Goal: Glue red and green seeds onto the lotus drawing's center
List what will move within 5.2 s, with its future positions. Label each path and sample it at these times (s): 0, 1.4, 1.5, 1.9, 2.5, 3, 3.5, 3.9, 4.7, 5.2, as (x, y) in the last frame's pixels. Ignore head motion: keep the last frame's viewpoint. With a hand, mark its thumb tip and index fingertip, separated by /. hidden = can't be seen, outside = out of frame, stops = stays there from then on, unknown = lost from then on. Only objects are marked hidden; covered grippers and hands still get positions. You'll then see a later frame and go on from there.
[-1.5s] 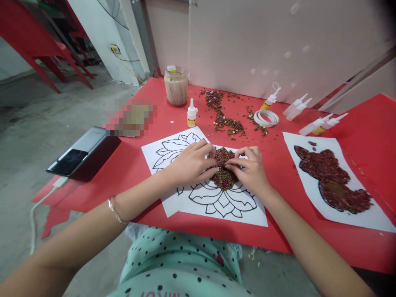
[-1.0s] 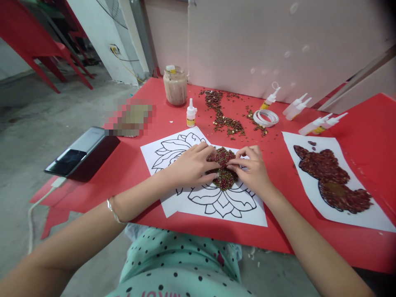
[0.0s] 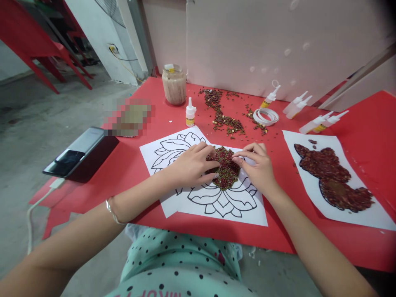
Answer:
small dark red seed clump: (233, 157) (247, 148) (248, 147) (246, 149) (248, 149) (239, 153) (227, 161) hidden hidden hidden
left hand: (218, 174)/(218, 167) (218, 174)/(222, 162) (220, 169)/(223, 160) (247, 155)/(245, 152) (234, 150)/(230, 151) (205, 140)/(202, 143) (207, 129)/(209, 137) (206, 129)/(204, 139) (208, 131)/(204, 141) (208, 133)/(204, 144)
right hand: (235, 157)/(231, 157) (249, 148)/(247, 147) (249, 148)/(248, 147) (247, 150)/(245, 148) (250, 148)/(248, 148) (241, 151)/(239, 151) (229, 160)/(227, 161) (226, 162)/(224, 164) stops

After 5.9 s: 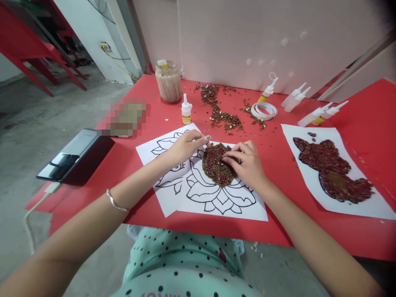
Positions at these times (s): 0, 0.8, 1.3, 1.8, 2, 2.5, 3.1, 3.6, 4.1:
small dark red seed clump: hidden hidden hidden hidden (237, 145) (235, 149) (256, 137) (255, 138) hidden
left hand: (209, 137)/(209, 147) (213, 150)/(215, 150) (222, 158)/(224, 154) (224, 154)/(222, 158) (219, 149)/(217, 153) (213, 146)/(206, 147) (202, 133)/(200, 135) (203, 138)/(197, 139) (205, 142)/(193, 144)
right hand: (223, 158)/(222, 159) (224, 153)/(222, 153) (228, 151)/(225, 151) (229, 150)/(227, 151) (240, 144)/(238, 145) (237, 147)/(235, 149) (259, 136)/(258, 135) (259, 137)/(258, 138) (270, 135)/(268, 131)

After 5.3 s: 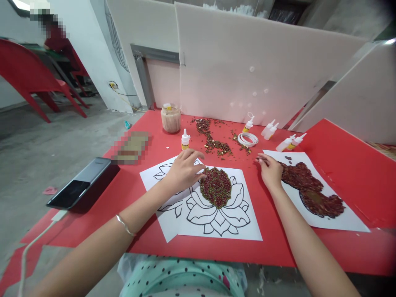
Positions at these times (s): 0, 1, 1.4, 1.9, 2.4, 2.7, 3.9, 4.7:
left hand: (206, 174)/(204, 169) (207, 175)/(207, 172) (207, 175)/(208, 172) (206, 172)/(205, 173) (215, 171)/(213, 171) (218, 174)/(219, 174) (214, 174)/(216, 175) (215, 173)/(216, 174)
right hand: (260, 160)/(257, 155) (257, 160)/(259, 154) (260, 157)/(260, 154) (271, 151)/(252, 153) (261, 160)/(233, 166) (253, 171)/(222, 173) (252, 177)/(218, 175) (251, 179)/(215, 177)

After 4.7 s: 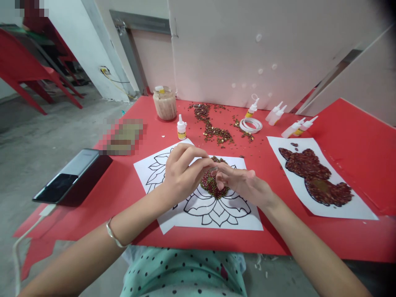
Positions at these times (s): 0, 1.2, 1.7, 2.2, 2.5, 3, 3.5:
left hand: (212, 163)/(213, 165) (238, 176)/(238, 178) (241, 182)/(238, 187) (247, 192)/(241, 189) (246, 192)/(242, 187) (242, 189)/(241, 190) (245, 192)/(241, 190)
right hand: (252, 169)/(212, 167) (240, 176)/(225, 156) (246, 185)/(230, 157) (249, 188)/(232, 158) (248, 190)/(232, 158) (250, 187)/(232, 159) (265, 192)/(234, 158)

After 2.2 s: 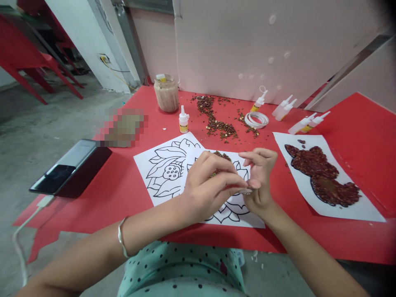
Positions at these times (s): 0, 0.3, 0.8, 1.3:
right hand: (256, 186)/(237, 153) (254, 188)/(238, 154) (257, 185)/(238, 154) (273, 191)/(240, 154)

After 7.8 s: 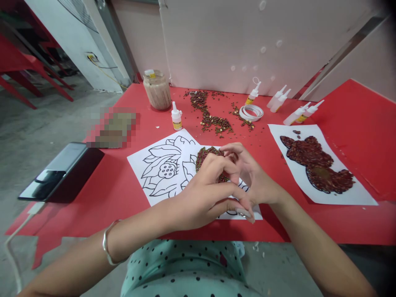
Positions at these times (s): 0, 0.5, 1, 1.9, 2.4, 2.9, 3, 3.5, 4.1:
left hand: (252, 210)/(249, 212) (247, 200)/(241, 197) (248, 206)/(249, 205) (242, 192)/(246, 195) (237, 184)/(238, 185) (235, 178)/(236, 181) (236, 179)/(237, 181) (241, 188)/(241, 187) (238, 188)/(240, 190)
right hand: (243, 223)/(222, 150) (255, 230)/(227, 148) (250, 227)/(226, 149) (233, 206)/(227, 145) (230, 194)/(228, 141) (236, 199)/(231, 140) (236, 199)/(231, 140) (236, 203)/(228, 143) (234, 206)/(223, 147)

